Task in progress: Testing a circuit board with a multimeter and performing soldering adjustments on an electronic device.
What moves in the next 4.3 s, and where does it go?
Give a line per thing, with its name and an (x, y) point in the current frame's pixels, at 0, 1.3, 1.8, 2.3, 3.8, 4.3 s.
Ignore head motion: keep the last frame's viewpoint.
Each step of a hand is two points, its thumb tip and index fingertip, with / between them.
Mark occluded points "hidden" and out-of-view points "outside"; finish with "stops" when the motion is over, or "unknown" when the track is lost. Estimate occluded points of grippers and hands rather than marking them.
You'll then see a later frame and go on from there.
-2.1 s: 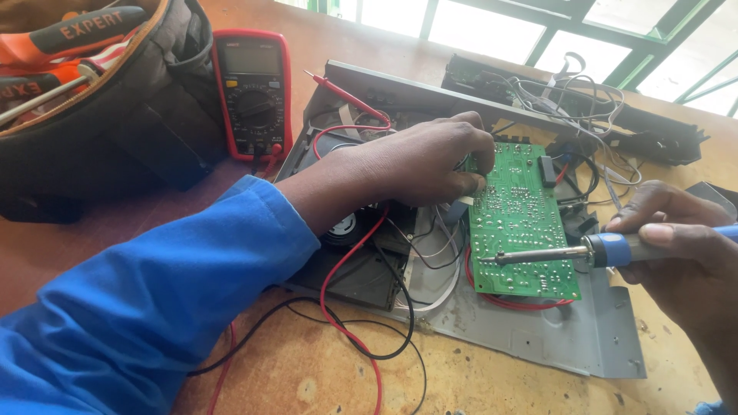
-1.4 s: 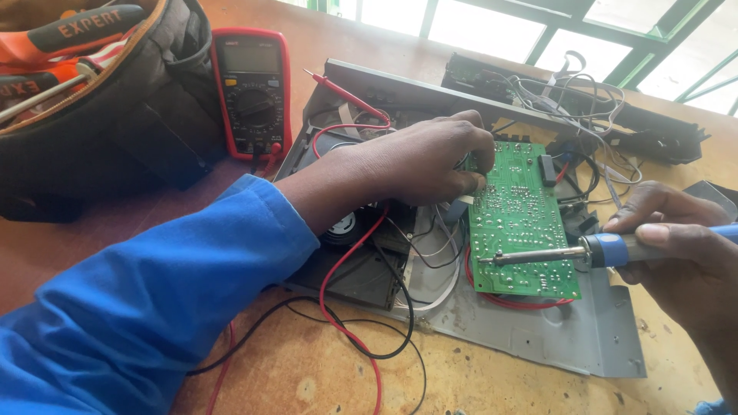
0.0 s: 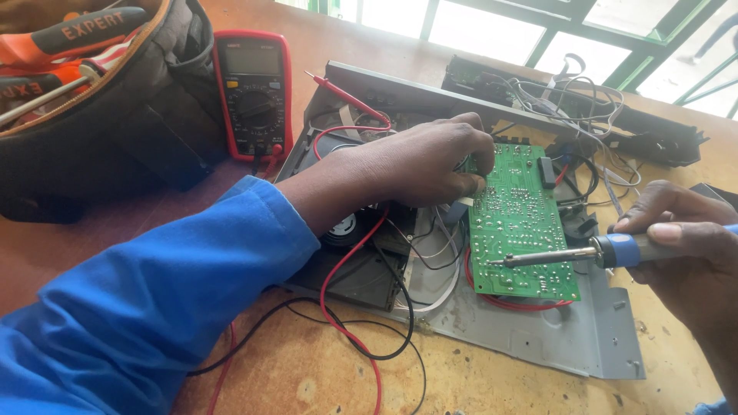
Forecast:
right hand: (660, 232)/(626, 236) (656, 235)/(625, 239) (661, 233)/(628, 237) (659, 246)/(632, 237) (664, 237)/(638, 235) (664, 251)/(638, 244)

